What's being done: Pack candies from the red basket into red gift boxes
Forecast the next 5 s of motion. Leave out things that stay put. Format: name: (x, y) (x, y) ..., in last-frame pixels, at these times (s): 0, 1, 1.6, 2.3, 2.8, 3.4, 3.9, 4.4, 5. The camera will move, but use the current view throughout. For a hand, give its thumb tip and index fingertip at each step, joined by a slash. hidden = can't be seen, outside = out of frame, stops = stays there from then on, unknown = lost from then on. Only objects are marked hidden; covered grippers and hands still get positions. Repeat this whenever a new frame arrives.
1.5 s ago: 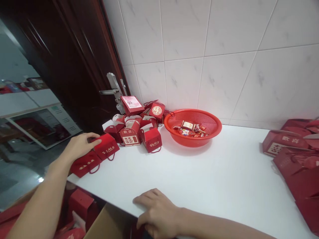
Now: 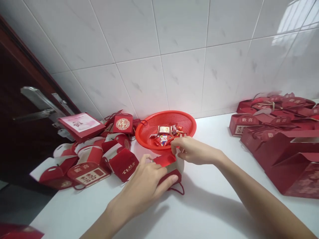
red gift box with cord handles: (168, 170) (165, 178) (165, 183) (165, 178) (159, 172) stops
bunch of dark red wrapped candies: hidden hidden hidden hidden hidden hidden (175, 123) (173, 119) (176, 116)
left hand: (175, 175)/(164, 188) (168, 186)/(163, 150) (169, 201)/(163, 168) (169, 187)/(168, 170) (166, 136)/(169, 138) (175, 139)/(178, 137) (174, 125)/(172, 127) (174, 120)/(173, 117) (174, 119)/(174, 118)
right hand: (183, 154)/(177, 157) (172, 184)/(163, 161) (178, 202)/(165, 169) (176, 172)/(164, 153) (177, 117)/(176, 119) (176, 120)/(175, 121) (175, 122)/(174, 122) (173, 124)/(171, 120) (173, 120)/(176, 118)

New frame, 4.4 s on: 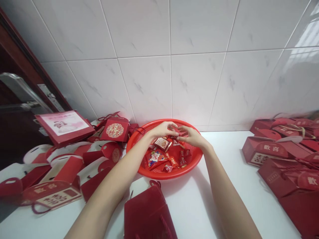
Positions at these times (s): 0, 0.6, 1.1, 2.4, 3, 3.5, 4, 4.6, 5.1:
bunch of dark red wrapped candies: (177, 131) (181, 130) (183, 128) (185, 127) (186, 126) (183, 127) stops
cream square-label candy packet: (161, 143) (161, 143) (161, 143) (161, 143) (161, 143) (161, 143) (167, 146) (175, 137) (175, 137)
left hand: (178, 134)/(177, 130) (178, 133)/(178, 130) (179, 160)/(177, 154) (178, 134)/(181, 129) (179, 134)/(179, 135) (182, 127)/(181, 126) (168, 132)/(168, 130) (166, 141)/(164, 137) (160, 158)/(162, 151)
right hand: (176, 138)/(174, 132) (177, 135)/(181, 132) (180, 135)/(183, 129) (180, 129)/(183, 127) (179, 129)/(181, 127) (179, 130)/(178, 126) stops

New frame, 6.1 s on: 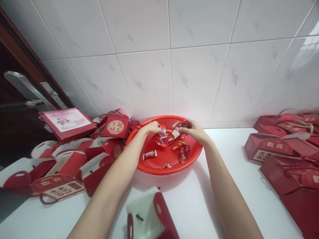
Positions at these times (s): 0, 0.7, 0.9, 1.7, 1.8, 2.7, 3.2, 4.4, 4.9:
red candy packet with blue and white cartoon: (163, 137) (161, 133) (161, 132) (155, 143) stops
left hand: (165, 136)/(160, 134) (165, 132)/(161, 129) (165, 129)/(162, 128) (159, 130)/(162, 127) (162, 130)/(165, 128) (172, 151)/(170, 143) (176, 139)/(171, 134) (184, 145)/(181, 141) (179, 161)/(178, 156)
right hand: (178, 129)/(179, 125) (179, 128)/(179, 125) (179, 128)/(179, 125) (180, 127)/(180, 124) (180, 127)/(180, 124) (181, 124)/(181, 124) (181, 122)/(183, 122) stops

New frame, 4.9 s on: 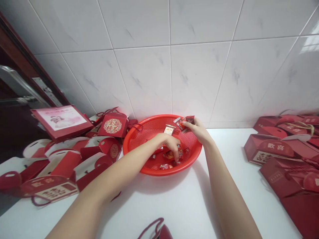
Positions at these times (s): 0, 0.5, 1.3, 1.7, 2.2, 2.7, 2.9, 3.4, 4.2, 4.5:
red candy packet with blue and white cartoon: (152, 144) (152, 144) (152, 144) (152, 144) (152, 144) (152, 144) (152, 144) (152, 144) (155, 143) (156, 127)
gold and red candy packet: hidden hidden (162, 154) (163, 147) (164, 139) (165, 133) (166, 133) (171, 141) (174, 156) (174, 156)
left hand: (178, 162)/(176, 156) (159, 162)/(167, 159) (169, 162)/(173, 158) (169, 147)/(167, 145) (186, 151)/(182, 148) (175, 131)/(167, 129) (176, 130)/(168, 129) (180, 136)/(174, 139) (155, 143)/(153, 138) (156, 130)/(154, 128)

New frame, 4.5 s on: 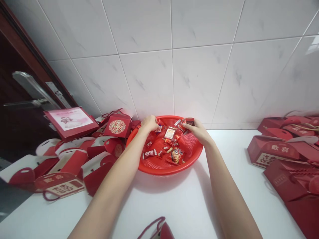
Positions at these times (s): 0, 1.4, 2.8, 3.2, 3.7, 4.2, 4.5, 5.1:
red candy packet with blue and white cartoon: (159, 127) hidden (159, 136) stops
left hand: (158, 131)/(156, 128) (156, 148)/(159, 143) (179, 125)/(179, 124) (169, 147)/(173, 142) (168, 151)/(169, 147) (166, 160)/(162, 153) (164, 162)/(165, 152) (161, 169)/(157, 161)

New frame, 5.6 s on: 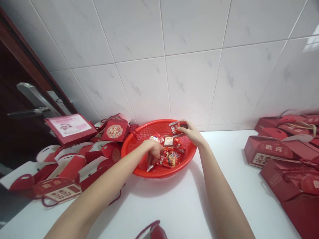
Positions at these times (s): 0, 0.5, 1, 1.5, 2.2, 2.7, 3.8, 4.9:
left hand: (155, 171)/(158, 161) (158, 150)/(162, 149) (163, 151)/(166, 151) (164, 145)/(170, 146) (167, 151)/(173, 147) (167, 136)/(170, 135) (170, 149)/(175, 149) (158, 158)/(161, 153)

